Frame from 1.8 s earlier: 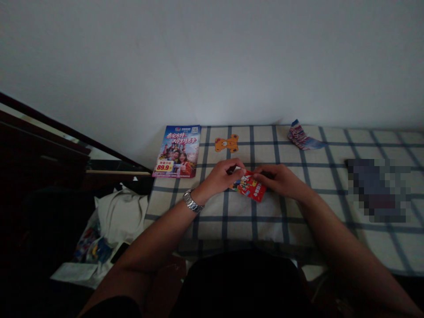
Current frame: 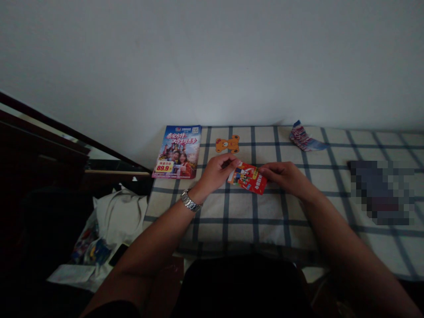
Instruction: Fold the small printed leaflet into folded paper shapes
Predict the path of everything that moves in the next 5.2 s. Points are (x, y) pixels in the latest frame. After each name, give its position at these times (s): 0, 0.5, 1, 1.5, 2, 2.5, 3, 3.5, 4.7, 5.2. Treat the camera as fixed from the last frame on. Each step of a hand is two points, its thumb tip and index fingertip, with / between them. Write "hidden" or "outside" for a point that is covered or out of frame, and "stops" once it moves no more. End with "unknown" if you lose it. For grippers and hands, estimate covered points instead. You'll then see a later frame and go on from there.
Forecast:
small red and white printed leaflet: (249, 178) (251, 173) (248, 168) (253, 168) (255, 159) (254, 163) (250, 165) (248, 165) (248, 167) (250, 162)
left hand: (242, 162)/(239, 168) (240, 161)/(240, 161) (238, 159)/(236, 158) (238, 164)/(242, 156) (237, 162)/(236, 161) (238, 161)/(238, 157) (235, 160)/(238, 154) (234, 162)/(235, 156) (243, 170)/(245, 166) (244, 174)/(252, 169)
right hand: (259, 171)/(256, 178) (261, 166)/(259, 175) (261, 166)/(258, 158) (263, 163)/(260, 161) (279, 150)/(263, 160) (264, 162)/(264, 156) (262, 165)/(261, 156) (259, 168)/(256, 161) (259, 168)/(255, 159) (263, 168)/(260, 165)

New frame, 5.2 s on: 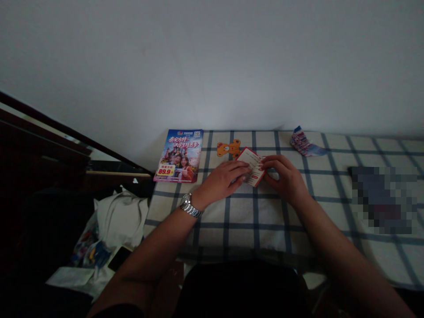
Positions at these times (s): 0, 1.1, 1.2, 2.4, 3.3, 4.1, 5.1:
left hand: (245, 178)/(253, 173) (244, 181)/(248, 167) (244, 182)/(248, 168) (244, 196)/(250, 184) (245, 196)/(252, 182) stops
right hand: (264, 173)/(261, 170) (265, 179)/(258, 176) (265, 179)/(258, 176) (259, 168)/(258, 169) (254, 167)/(255, 166) (257, 182)/(248, 173) (258, 183)/(248, 171)

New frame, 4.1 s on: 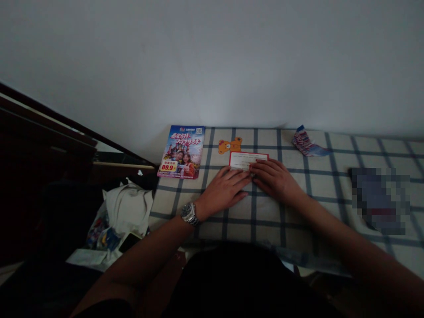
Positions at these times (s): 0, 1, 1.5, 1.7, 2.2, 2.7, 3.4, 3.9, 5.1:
left hand: (247, 194)/(253, 179) (245, 194)/(252, 179) (244, 194)/(249, 180) (243, 195)/(247, 183) (240, 195)/(246, 183) (238, 193)/(245, 180) (243, 194)/(249, 181) stops

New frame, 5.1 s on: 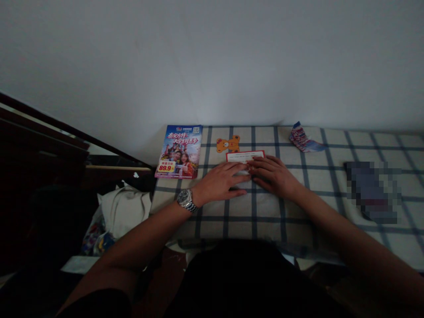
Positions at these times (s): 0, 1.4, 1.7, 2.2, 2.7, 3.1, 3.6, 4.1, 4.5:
left hand: (246, 193)/(252, 178) (244, 196)/(249, 179) (244, 195)/(249, 179) (245, 195)/(250, 180) (244, 195)/(249, 180) (245, 190)/(249, 176) (245, 185)/(251, 175) (245, 190)/(250, 179) (244, 191)/(250, 180)
right hand: (256, 179)/(248, 173) (254, 174)/(254, 176) (253, 174)/(253, 176) (262, 164)/(261, 167) (269, 155)/(270, 157) (256, 178)/(252, 176) (256, 187)/(249, 182) (259, 183)/(252, 178) (267, 171)/(260, 165)

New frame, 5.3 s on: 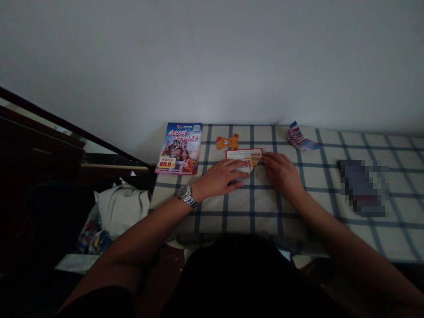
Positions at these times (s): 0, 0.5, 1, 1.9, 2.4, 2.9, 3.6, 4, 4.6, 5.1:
left hand: (242, 185)/(249, 177) (244, 188)/(248, 178) (236, 180)/(246, 173) (243, 167)/(245, 158) (244, 164)/(246, 158) (243, 163)/(245, 157) (246, 164)/(246, 162) (243, 176)/(247, 169) (242, 181)/(248, 170) (242, 180)/(249, 168)
right hand: (266, 164)/(259, 160) (253, 172)/(246, 168) (253, 175)/(245, 168) (252, 179)/(245, 175) (254, 179)/(247, 176) (253, 179)/(247, 177) (252, 180)/(245, 177) (253, 180)/(245, 176) (253, 179)/(246, 172) (254, 177)/(247, 168)

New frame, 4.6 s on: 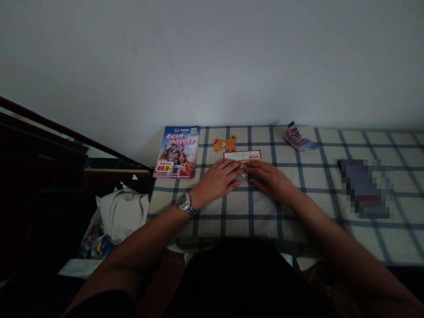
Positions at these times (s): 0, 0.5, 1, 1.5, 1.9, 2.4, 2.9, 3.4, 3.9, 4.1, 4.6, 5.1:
left hand: (240, 183)/(246, 172) (241, 183)/(247, 170) (239, 183)/(246, 170) (240, 183)/(246, 170) (240, 183)/(243, 170) (239, 182)/(243, 170) (239, 182)/(244, 171) (237, 185)/(242, 174) (237, 189)/(243, 175) (238, 191)/(244, 178) (238, 192)/(245, 179) (234, 185)/(242, 177)

